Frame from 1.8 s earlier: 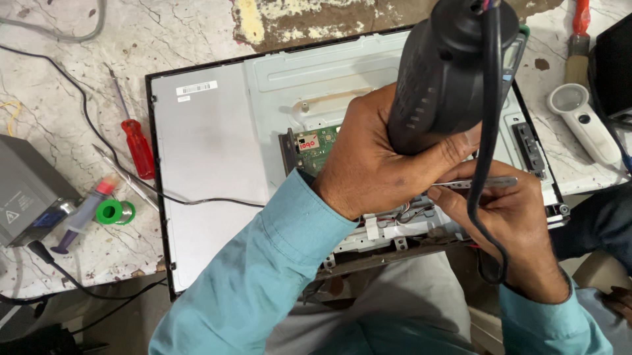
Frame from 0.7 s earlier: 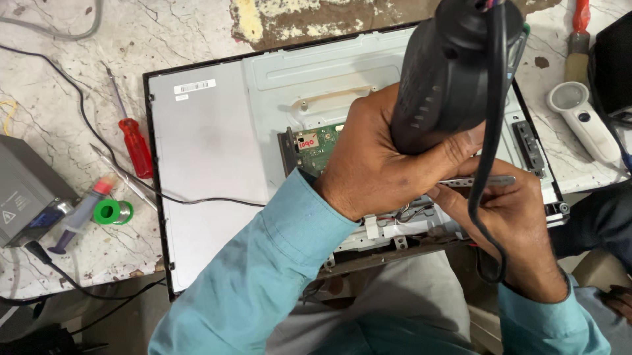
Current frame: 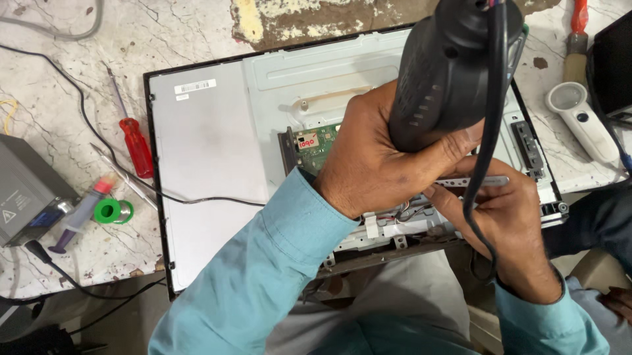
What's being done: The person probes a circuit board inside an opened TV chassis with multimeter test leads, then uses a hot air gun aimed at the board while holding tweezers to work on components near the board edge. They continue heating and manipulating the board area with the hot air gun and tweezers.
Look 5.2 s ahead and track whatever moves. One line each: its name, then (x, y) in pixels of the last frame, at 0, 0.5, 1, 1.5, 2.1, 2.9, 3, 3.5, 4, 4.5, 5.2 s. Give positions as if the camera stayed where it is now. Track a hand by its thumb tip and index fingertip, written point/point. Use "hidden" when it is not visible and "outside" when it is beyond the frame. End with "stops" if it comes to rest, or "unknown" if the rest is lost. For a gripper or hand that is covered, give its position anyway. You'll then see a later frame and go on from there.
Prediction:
black hot air gun: (448, 74) (452, 74) (447, 76) (432, 80) (435, 80) (445, 81) stops
metal tweezers: (460, 182) (458, 185) hidden hidden hidden hidden (525, 307) (454, 251) (441, 254) (438, 250) (436, 250)
left hand: (467, 135)/(465, 115) (470, 140)/(470, 116) (470, 141)/(469, 120) (466, 144)/(460, 133) (467, 143)/(465, 130) (466, 146)/(466, 123) (472, 141)/(470, 115) (476, 144)/(472, 118) stops
right hand: (430, 191)/(433, 173) (431, 193)/(435, 177) (606, 265)/outside (600, 352)/(567, 345) (576, 333)/(561, 324) (529, 316)/(549, 301) (504, 312)/(529, 295) (429, 229)/(442, 215) (419, 233)/(429, 229) (417, 229)/(424, 223) (419, 235)/(423, 229)

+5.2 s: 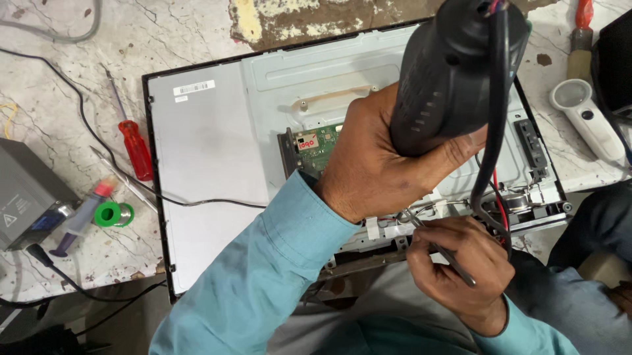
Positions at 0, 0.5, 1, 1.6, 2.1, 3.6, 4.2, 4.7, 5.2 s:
black hot air gun: (449, 77) (450, 79) (451, 77) (454, 76) (454, 76) (427, 89) (436, 86) (439, 86) (442, 84)
metal tweezers: (439, 248) (438, 250) (437, 247) (437, 240) (437, 240) (427, 231) stops
left hand: (476, 140)/(472, 118) (476, 141)/(470, 121) (478, 139)/(473, 117) (479, 140)/(474, 115) (478, 142)/(473, 117) (471, 142)/(456, 143) (470, 144)/(467, 133) stops

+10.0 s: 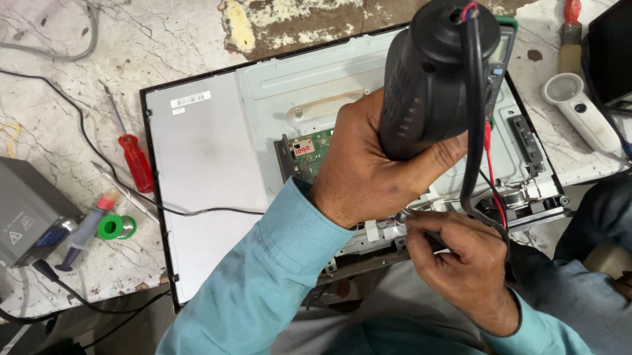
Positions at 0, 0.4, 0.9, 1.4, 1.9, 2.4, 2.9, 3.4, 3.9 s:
black hot air gun: (434, 81) (435, 82) (437, 82) (439, 82) (438, 82) (436, 84) (432, 85) (430, 85) (422, 86)
metal tweezers: (433, 239) (434, 238) (434, 239) (435, 238) (434, 239) (441, 240) (442, 244) (459, 244) (459, 234)
right hand: (412, 228)/(418, 225) (413, 229)/(419, 225) (413, 230)/(418, 223) (415, 230)/(420, 223) (413, 229)/(424, 230) (417, 230)/(427, 230) (425, 236)/(439, 227) (443, 238)/(461, 230) (437, 229)/(465, 227)

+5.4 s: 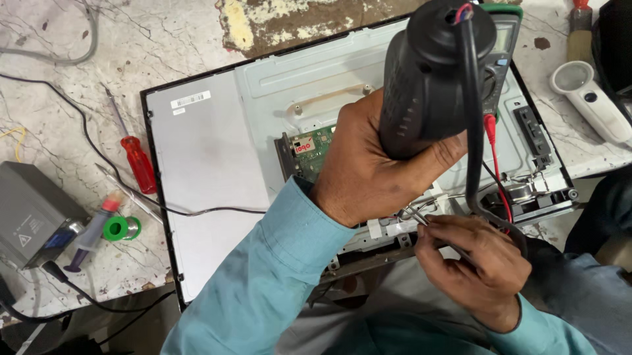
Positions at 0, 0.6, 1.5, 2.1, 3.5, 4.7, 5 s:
metal tweezers: (444, 241) (437, 237) (435, 236) (437, 235) (472, 182) (459, 152) (460, 152)
right hand: (421, 229)/(437, 221) (415, 229)/(428, 221) (410, 225)/(426, 218) (412, 226)/(427, 217) (449, 185)/(474, 183) (422, 172)/(426, 135) (424, 172)/(426, 135)

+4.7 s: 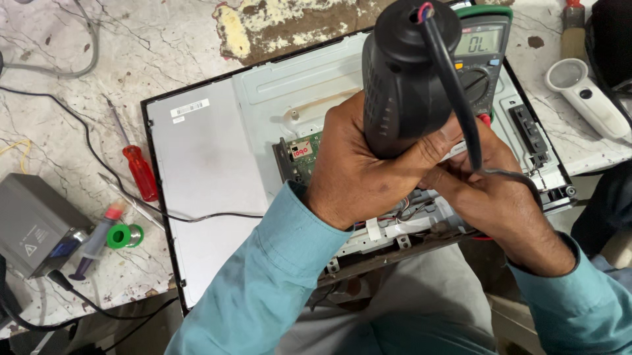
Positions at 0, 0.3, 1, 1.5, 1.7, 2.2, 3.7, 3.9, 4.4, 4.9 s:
black hot air gun: (410, 80) (410, 80) (411, 81) (408, 82) (409, 81) (404, 83) (433, 100) (438, 103) (433, 99) (426, 90)
metal tweezers: (454, 151) (455, 151) (456, 152) (453, 153) (454, 153) (449, 155) (437, 212) (441, 213) (433, 217) (436, 225)
left hand: (450, 136)/(448, 133) (452, 137)/(450, 134) (452, 135)/(448, 128) (446, 138)/(445, 126) (449, 139)/(447, 129) (446, 139)/(443, 127) (456, 157)/(450, 128) (456, 159)/(451, 131) (458, 157)/(448, 129) (456, 146)/(450, 126)
right hand: (419, 172)/(421, 135) (421, 172)/(421, 136) (422, 171)/(424, 144) (420, 171)/(422, 143) (422, 171)/(424, 139) (420, 170)/(423, 136) (425, 216)/(444, 206) (426, 212)/(446, 204) (421, 215)/(430, 209) (427, 224)/(435, 218)

